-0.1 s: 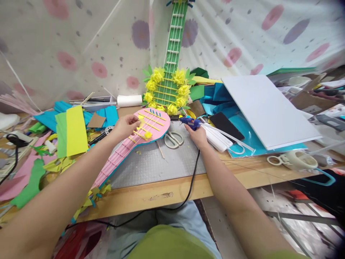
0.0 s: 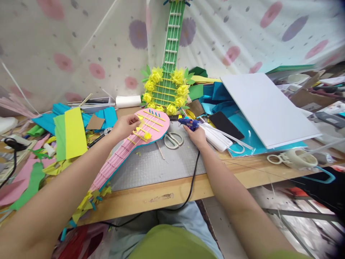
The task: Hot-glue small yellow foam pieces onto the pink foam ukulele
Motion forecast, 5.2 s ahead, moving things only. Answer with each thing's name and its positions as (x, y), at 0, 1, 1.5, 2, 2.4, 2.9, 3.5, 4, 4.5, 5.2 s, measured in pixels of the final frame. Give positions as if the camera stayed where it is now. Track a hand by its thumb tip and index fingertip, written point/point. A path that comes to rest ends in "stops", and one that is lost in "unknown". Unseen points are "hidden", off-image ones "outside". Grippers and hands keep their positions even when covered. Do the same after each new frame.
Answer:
small yellow foam piece: (140, 119) (145, 133) (146, 133) (147, 134) stops
left hand: (141, 124)/(140, 124) (144, 132)/(143, 134) (146, 133)/(145, 134) (145, 134)/(145, 136) (147, 127)/(145, 135) (144, 126)/(145, 132) (145, 134)/(142, 135) (145, 136)/(144, 136) (144, 123)/(145, 133) (144, 126)/(145, 135)

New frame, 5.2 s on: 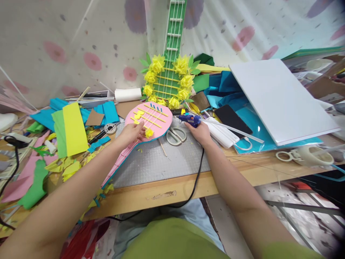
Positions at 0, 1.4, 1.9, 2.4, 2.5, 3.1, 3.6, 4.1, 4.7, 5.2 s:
blue hot glue gun: (192, 120) (192, 120) (192, 120) (191, 120) (191, 119) (191, 119) (191, 119) (192, 118) (192, 117) (174, 126)
small yellow foam piece: (136, 122) (136, 122) (136, 122) (136, 122) (136, 122) (137, 124) (136, 124) (135, 125) (138, 125) (144, 128)
left hand: (145, 122)/(146, 131) (151, 113)/(152, 128) (132, 122)/(134, 121) (132, 123)/(129, 122) (136, 125)/(132, 124) (134, 125)/(133, 127) (132, 123)/(131, 125) (130, 122)/(131, 123) (139, 127)/(138, 127) (143, 130)/(143, 130)
right hand: (185, 123)/(190, 125) (185, 123)/(190, 125) (185, 123)/(189, 125) (185, 123)/(189, 123) (185, 123)/(189, 123) (185, 123)/(189, 124) (185, 122)/(189, 123) (185, 122)/(189, 124) (183, 120)/(184, 126) (167, 132)/(170, 134)

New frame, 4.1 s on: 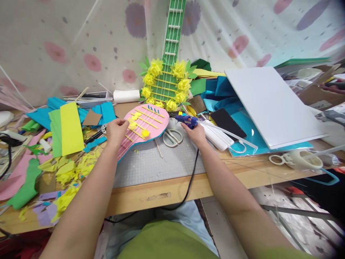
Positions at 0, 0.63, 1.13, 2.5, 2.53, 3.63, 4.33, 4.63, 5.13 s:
blue hot glue gun: (189, 121) (188, 119) (170, 128) (170, 128) (170, 128) (187, 121) stops
small yellow foam piece: (132, 125) (135, 125) (141, 128) (146, 130) (146, 130) (134, 128) (133, 138) (134, 137) (135, 135)
left hand: (127, 123)/(128, 124) (136, 128)/(135, 128) (140, 131)/(140, 131) (144, 132)/(144, 133) (144, 132)/(144, 133) (134, 131)/(132, 131) (135, 140)/(132, 139) (135, 141)/(131, 137) (136, 140)/(131, 134)
right hand: (181, 124)/(186, 126) (179, 122)/(180, 128) (163, 133)/(166, 135) (163, 133)/(164, 133) (163, 133)/(164, 134) (179, 123)/(181, 128) stops

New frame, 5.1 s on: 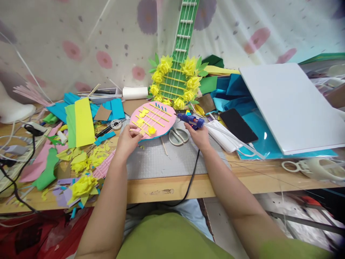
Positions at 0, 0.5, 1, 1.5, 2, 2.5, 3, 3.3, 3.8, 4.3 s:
small yellow foam piece: (142, 132) (143, 133) (146, 133) (148, 133) (149, 132) stops
left hand: (142, 136)/(138, 130) (143, 136)/(142, 136) (145, 136)/(143, 135) (146, 137)/(145, 135) (148, 135)/(146, 134) (150, 134)/(146, 134) (148, 130)/(147, 131) (150, 132)/(148, 129) (146, 134)/(147, 128) (148, 133)/(148, 132)

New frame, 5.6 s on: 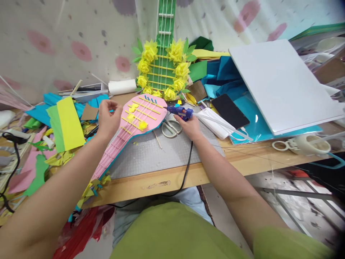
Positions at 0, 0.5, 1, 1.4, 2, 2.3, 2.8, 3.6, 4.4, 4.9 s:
blue hot glue gun: (182, 113) (183, 112) (186, 111) (184, 111) (184, 110) (183, 110) (183, 110) (171, 111) (166, 116) (165, 116)
pink foam ukulele: (130, 127) (129, 127) (122, 120) (118, 116) stops
small yellow foam piece: (130, 117) (130, 117) (130, 117) (130, 117) (130, 117) (119, 109) (112, 107) (143, 117) stops
left hand: (120, 107)/(116, 104) (130, 142)/(121, 123) unknown
right hand: (174, 115)/(177, 119) (175, 114)/(178, 116) (177, 112)/(179, 116) (176, 112)/(178, 116) (177, 112)/(181, 117) (176, 113)/(180, 117) (175, 112)/(179, 117) (164, 116)/(168, 119) (160, 122)/(162, 121) (160, 122)/(162, 121)

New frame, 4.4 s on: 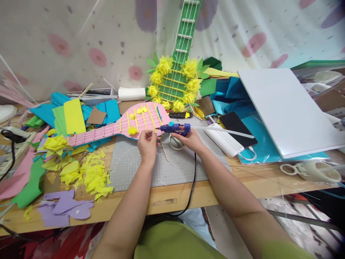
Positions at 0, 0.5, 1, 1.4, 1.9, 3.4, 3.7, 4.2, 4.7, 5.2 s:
blue hot glue gun: (178, 129) (177, 129) (177, 129) (182, 126) (190, 123) (193, 125) stops
small yellow foam piece: (154, 130) (154, 130) (154, 131) (154, 131) (155, 129) (154, 125) (153, 124) (148, 130) (140, 131) (138, 130)
left hand: (154, 132)/(153, 132) (155, 132)/(153, 132) (153, 131)/(152, 132) (153, 130)/(151, 131) (155, 128)/(150, 130) (136, 131)/(138, 122) (138, 133)/(140, 125) (136, 131)/(137, 128) stops
right hand: (171, 134)/(172, 133) (171, 134)/(172, 133) (171, 135)/(173, 133) (176, 130)/(178, 130) (184, 127)/(189, 127) (154, 124)/(156, 124) (153, 124)/(155, 125) (147, 129)/(150, 129) (140, 134)/(143, 130) (140, 134)/(143, 134)

